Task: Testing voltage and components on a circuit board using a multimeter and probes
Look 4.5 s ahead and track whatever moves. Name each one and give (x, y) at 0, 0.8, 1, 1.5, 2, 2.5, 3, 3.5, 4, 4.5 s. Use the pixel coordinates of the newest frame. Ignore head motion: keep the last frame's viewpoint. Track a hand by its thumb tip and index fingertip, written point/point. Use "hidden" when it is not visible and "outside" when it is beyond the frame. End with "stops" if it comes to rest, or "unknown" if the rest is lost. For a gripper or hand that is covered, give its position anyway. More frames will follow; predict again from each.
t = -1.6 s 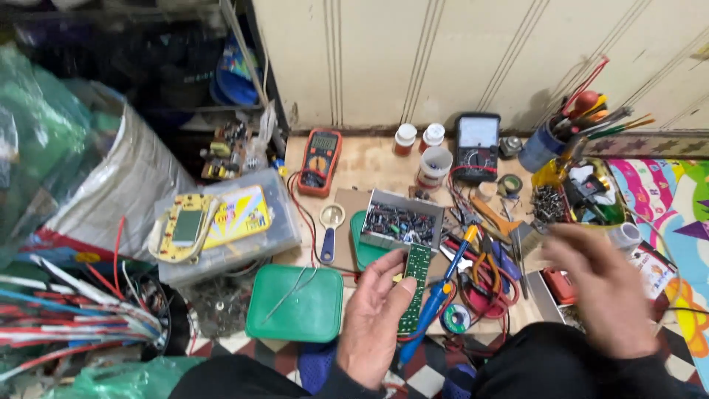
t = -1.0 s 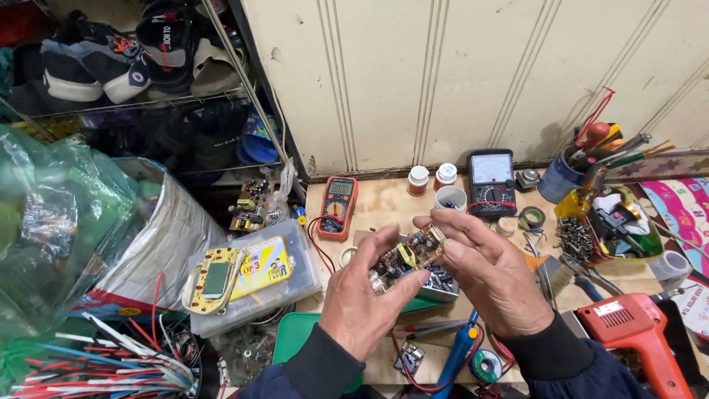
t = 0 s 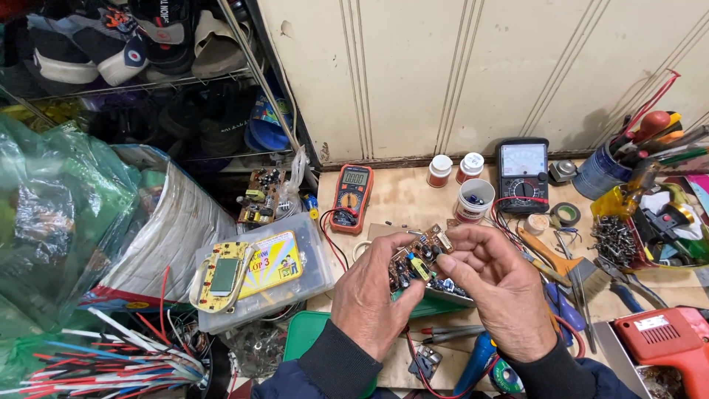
small green-backed circuit board: (419, 259) (414, 266) (414, 267) (416, 271) (414, 280) (410, 282) (385, 271) (323, 272) (332, 267) (338, 260)
left hand: (414, 288)/(410, 240) (428, 287)/(417, 245) (430, 287)/(423, 251) (421, 276)/(425, 256) (405, 264)/(420, 257) (401, 263)/(420, 259) (393, 254)/(393, 256) (322, 244)/(333, 244) (334, 238)/(344, 239) (341, 239)/(350, 243)
right hand: (449, 269)/(451, 235) (453, 265)/(443, 241) (453, 265)/(444, 244) (454, 263)/(442, 247) (447, 269)/(440, 251) (444, 270)/(437, 253) (531, 267)/(525, 243) (682, 305)/(661, 290) (559, 248)/(558, 251) (518, 233)/(521, 234)

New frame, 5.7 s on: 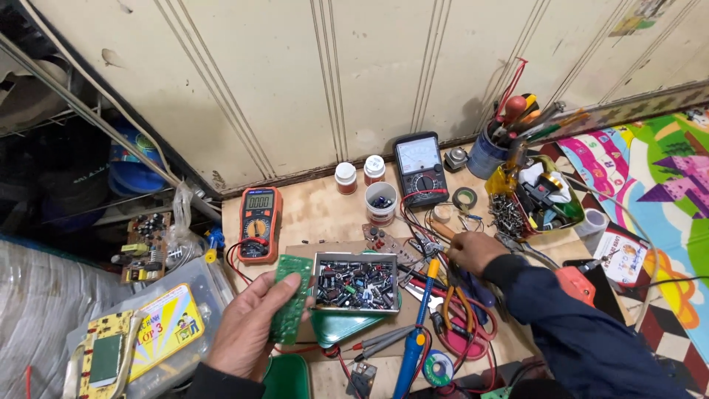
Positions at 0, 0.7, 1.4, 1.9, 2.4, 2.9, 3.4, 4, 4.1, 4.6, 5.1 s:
small green-backed circuit board: (290, 298) (294, 320) outside (501, 288) (434, 198) (407, 297) (314, 377) (319, 391) (314, 392) (317, 389) (320, 387)
red multimeter probe: hidden hidden hidden hidden hidden (636, 306) (410, 325) (378, 361) (377, 366) (430, 354) (418, 350)
black multimeter probe: hidden hidden hidden hidden hidden (594, 341) (385, 335) (376, 372) (376, 376) (429, 367) (419, 362)
left hand: (291, 284)/(299, 276) (298, 303)/(307, 298) (504, 398)/(491, 357) (523, 273)/(512, 258) (443, 174)/(442, 175) (412, 284)/(410, 263) (317, 371)/(316, 339) (326, 382)/(323, 348) (325, 380)/(321, 350) (300, 374)/(317, 345) (310, 372)/(321, 346)
right hand: (451, 253)/(456, 252) (487, 395)/(491, 387) (589, 312)/(540, 295) (501, 307)/(486, 284) (507, 308)/(507, 298) (650, 269)/(621, 285) (415, 323)/(411, 315) (380, 350)/(367, 351) (375, 359)/(363, 358) (408, 360)/(405, 339) (385, 356)/(379, 333)

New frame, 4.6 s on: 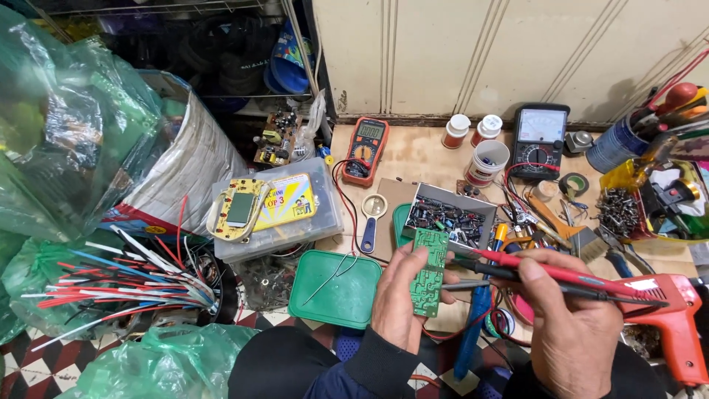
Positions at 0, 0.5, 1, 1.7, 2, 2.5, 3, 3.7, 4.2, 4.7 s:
small green-backed circuit board: (428, 273) (427, 275) (430, 277) (430, 280) (432, 279) (431, 279) (428, 280) (434, 290) (424, 286) (424, 292)
red multimeter probe: (554, 273) (544, 266) (533, 270) (534, 274) (534, 275) (532, 274) (509, 287) (493, 306) (474, 328) (469, 325)
black multimeter probe: (548, 284) (541, 276) (533, 281) (534, 286) (534, 286) (532, 285) (508, 296) (488, 315) (479, 303) (474, 305)
left hand: (421, 254)/(433, 242) (425, 258)/(432, 247) (429, 259)/(434, 250) (429, 261)/(433, 255) (430, 262)/(436, 254) (427, 266)/(432, 253) (438, 269)/(437, 253) (454, 282)/(444, 265) (427, 278)/(429, 263) (428, 284)/(426, 269)
right hand: (530, 272)/(528, 257) (507, 262)/(504, 244) (512, 266)/(501, 249) (503, 272)/(499, 254) (497, 272)/(498, 255) (497, 273)/(498, 256) (481, 289)/(486, 270) (508, 373)/(503, 352) (480, 300)/(461, 314) (470, 307)/(459, 313)

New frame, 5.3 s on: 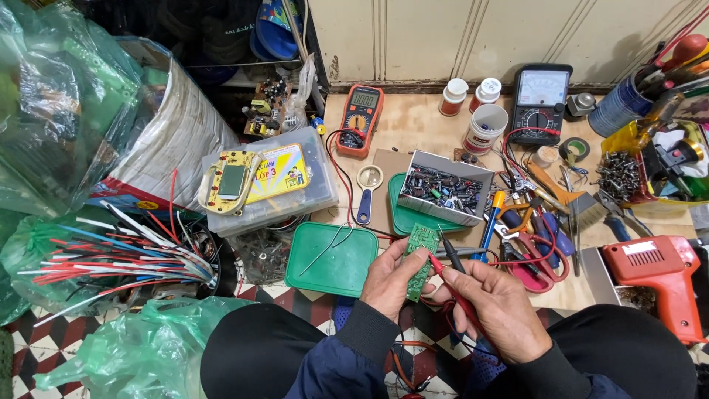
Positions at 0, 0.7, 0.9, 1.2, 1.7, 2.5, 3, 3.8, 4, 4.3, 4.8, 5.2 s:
small green-backed circuit board: (419, 262) (418, 262) (418, 262) (418, 262) (417, 263) (418, 263) (419, 264) (414, 259) (410, 260) (402, 267) (416, 243) (415, 226)
red multimeter probe: (456, 293) (458, 298) (458, 298) (452, 301) (446, 307) (446, 311) (446, 312) (443, 304) (451, 286) (536, 198) (542, 188) (542, 188)
black multimeter probe: (459, 268) (458, 268) (457, 268) (454, 268) (448, 269) (467, 263) (464, 263) (457, 274) (466, 285) (548, 197) (562, 187) (562, 187)
left hand: (421, 253)/(424, 240) (422, 254)/(423, 232) (423, 254)/(423, 233) (422, 255)/(421, 235) (421, 257)/(421, 237) (420, 254)/(420, 238) (421, 256)/(421, 239) (418, 253)/(417, 234) (412, 252)/(412, 235) (398, 254)/(404, 242) (406, 219)/(431, 220) (410, 201)/(433, 207)
right hand: (455, 272)/(441, 282) (454, 271)/(439, 283) (453, 271)/(438, 281) (451, 274)/(436, 284) (446, 278)/(431, 281) (461, 272)/(460, 257) (456, 273)/(455, 257) (436, 291)/(446, 266) (455, 299)/(445, 280) (557, 216)/(555, 205) (468, 211)/(449, 212) (462, 207)/(447, 203)

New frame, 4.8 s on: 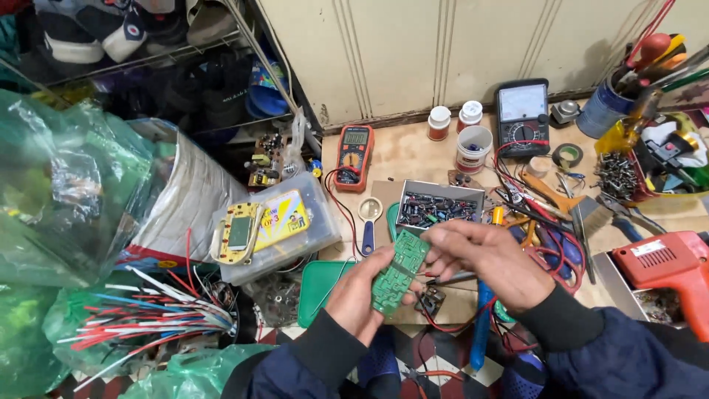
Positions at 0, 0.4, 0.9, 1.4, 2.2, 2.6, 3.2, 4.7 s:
small green-backed circuit board: (399, 273) (397, 257) (394, 258) (392, 261) (395, 253) (397, 240) (400, 244) (403, 250)
left hand: (385, 251)/(411, 249) (387, 234)/(412, 236) (387, 233)/(409, 236) (388, 236)/(411, 238) (397, 241)/(409, 224) (403, 256)/(393, 201) (404, 263)/(397, 201) (407, 267)/(403, 233)
right hand: (443, 237)/(427, 239) (437, 233)/(424, 230) (431, 234)/(419, 231) (426, 244)/(419, 234) (426, 240)/(419, 227) (437, 229)/(421, 218) (435, 233)/(421, 219) (435, 235)/(419, 222)

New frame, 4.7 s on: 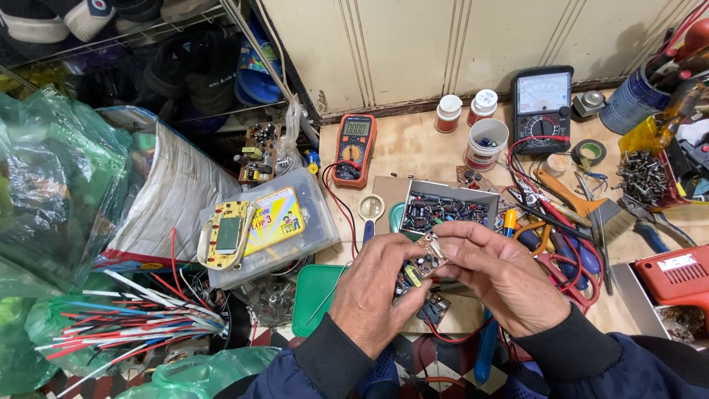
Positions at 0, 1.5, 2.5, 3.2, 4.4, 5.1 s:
small green-backed circuit board: (419, 266) (410, 244) (422, 255) (413, 285) (428, 196) (423, 196)
left hand: (424, 287)/(421, 250) (387, 278)/(390, 241) (402, 236)/(411, 216) (396, 258)/(403, 255) (417, 176)/(413, 173) (404, 183)/(407, 170)
right hand: (454, 249)/(436, 231) (421, 383)/(423, 320) (413, 293)/(436, 239) (405, 320)/(420, 268) (418, 217)/(444, 193) (424, 214)/(447, 196)

